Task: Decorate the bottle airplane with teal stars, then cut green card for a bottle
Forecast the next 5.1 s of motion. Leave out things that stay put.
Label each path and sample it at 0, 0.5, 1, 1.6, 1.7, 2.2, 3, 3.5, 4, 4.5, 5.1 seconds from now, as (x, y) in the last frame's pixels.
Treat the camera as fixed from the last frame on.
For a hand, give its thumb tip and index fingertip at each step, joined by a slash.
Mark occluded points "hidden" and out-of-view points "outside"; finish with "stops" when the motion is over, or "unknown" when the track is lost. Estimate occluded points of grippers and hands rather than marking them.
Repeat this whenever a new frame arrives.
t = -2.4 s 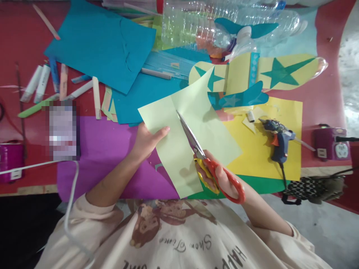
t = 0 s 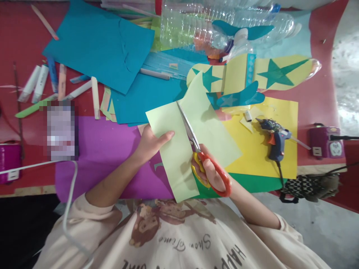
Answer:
red and yellow scissors: (199, 152) (200, 153) (221, 151) (221, 141) (221, 141) (226, 120) (222, 111) (198, 86) (200, 76) stops
wide light green card sheet: (206, 126) (206, 123) (206, 123) (197, 127) (196, 127) (177, 126) (170, 124) (168, 137) (170, 132) (186, 121) (192, 118)
narrow light green card strip: (174, 153) (174, 153) (153, 136) (161, 156) stops
bottle airplane with teal stars: (241, 73) (241, 73) (241, 73) (241, 73) (241, 73) (242, 73) (250, 64) stops
left hand: (175, 132)/(172, 123) (173, 130)/(170, 120) (142, 112)/(136, 98) (167, 102)/(171, 88) (168, 100)/(173, 89) (137, 108)/(146, 99) (129, 115)/(137, 105) (124, 124)/(133, 115) (124, 122)/(131, 114) (136, 120)/(138, 114) (149, 127)/(153, 114)
right hand: (203, 159)/(194, 160) (201, 157)/(191, 157) (209, 158)/(207, 147) (217, 148)/(217, 137) (217, 148)/(216, 137) (220, 130)/(222, 120) (219, 123)/(221, 111) (199, 99)/(196, 85) (198, 122)/(193, 118) (234, 125)/(233, 122) (208, 69)/(205, 53)

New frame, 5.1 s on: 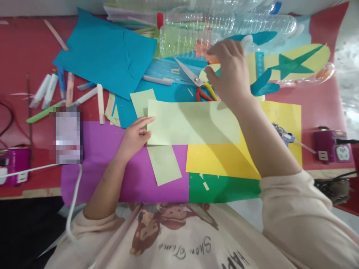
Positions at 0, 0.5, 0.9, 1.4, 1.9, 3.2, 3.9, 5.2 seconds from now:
wide light green card sheet: (194, 123) (194, 125) (197, 133) (216, 127) stops
clear bottle with purple cap: (194, 42) (193, 32) (182, 115) (185, 115) (187, 114) (187, 116) (189, 119) (185, 121)
left hand: (151, 132)/(156, 118) (151, 132)/(157, 119) (154, 135)/(159, 122) (169, 123)/(170, 103) (179, 140)/(179, 109) (180, 144)/(177, 111) (169, 129)/(177, 113) (178, 142)/(175, 113)
right hand: (209, 75)/(206, 60) (201, 55)/(202, 28) (195, 112)/(179, 101) (189, 119)/(192, 93) (189, 119)/(188, 98) (191, 125)/(188, 103) (193, 128)/(193, 102) (187, 130)/(191, 108)

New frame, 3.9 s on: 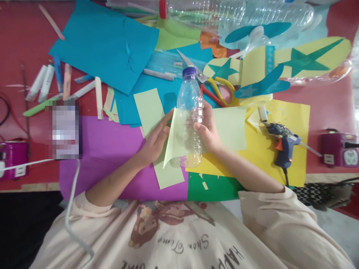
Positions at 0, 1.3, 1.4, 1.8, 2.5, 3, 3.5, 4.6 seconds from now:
wide light green card sheet: (222, 127) (220, 128) (221, 128) (217, 129) (216, 131) (215, 130) (213, 130) (209, 127)
clear bottle with purple cap: (190, 117) (186, 119) (185, 120) (184, 119) (185, 113) (183, 116) (182, 115) (181, 113)
left hand: (169, 127)/(178, 110) (178, 141)/(175, 110) (177, 139)/(174, 109) (178, 132)/(170, 104) (185, 142)/(176, 106) (185, 142)/(177, 107) (182, 138)/(175, 105) (180, 130)/(166, 104)
right hand: (193, 126)/(194, 98) (187, 129)/(193, 105) (185, 132)/(192, 105) (180, 131)/(186, 105) (186, 125)/(189, 101) (188, 126)/(190, 99) (182, 128)/(188, 101) (186, 132)/(193, 103)

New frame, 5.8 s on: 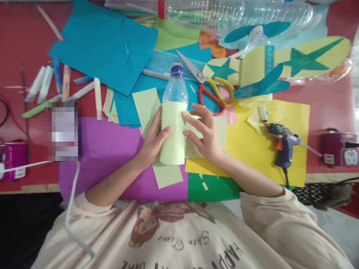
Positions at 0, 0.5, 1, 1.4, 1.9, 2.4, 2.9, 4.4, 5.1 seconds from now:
wide light green card sheet: (178, 133) (173, 132) (171, 132) (170, 130) (171, 134) (170, 137) (174, 132) (169, 136) (167, 135)
clear bottle with purple cap: (174, 115) (170, 111) (167, 108) (159, 103) (160, 115) (160, 117) (157, 116) (159, 118) (155, 116)
left hand: (172, 126)/(165, 103) (168, 124)/(171, 112) (165, 123)/(172, 111) (166, 130)/(164, 114) (159, 125)/(173, 119) (152, 119)/(167, 120) (151, 115)/(161, 114) (159, 115)/(165, 115) (152, 113)/(160, 116)
right hand: (185, 133)/(178, 115) (177, 152)/(171, 120) (176, 153)/(168, 123) (175, 153)/(172, 120) (174, 158)/(170, 125) (176, 154)/(169, 125) (193, 119)/(194, 102) (168, 159)/(167, 127) (169, 156)/(165, 126)

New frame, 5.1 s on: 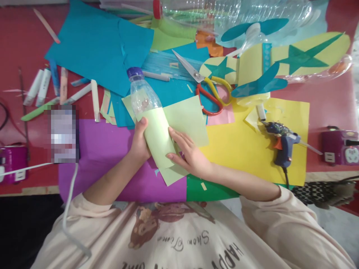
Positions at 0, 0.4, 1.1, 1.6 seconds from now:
wide light green card sheet: (164, 136) (164, 133) (165, 107) (169, 103)
clear bottle with purple cap: (151, 117) (150, 115) (139, 108) (143, 107)
left hand: (148, 114)/(158, 117) (141, 110)/(157, 106) (138, 112)/(142, 95) (137, 111)/(145, 97)
right hand: (167, 157)/(162, 127) (170, 151)/(163, 126) (177, 133)/(179, 116) (189, 120)/(187, 109)

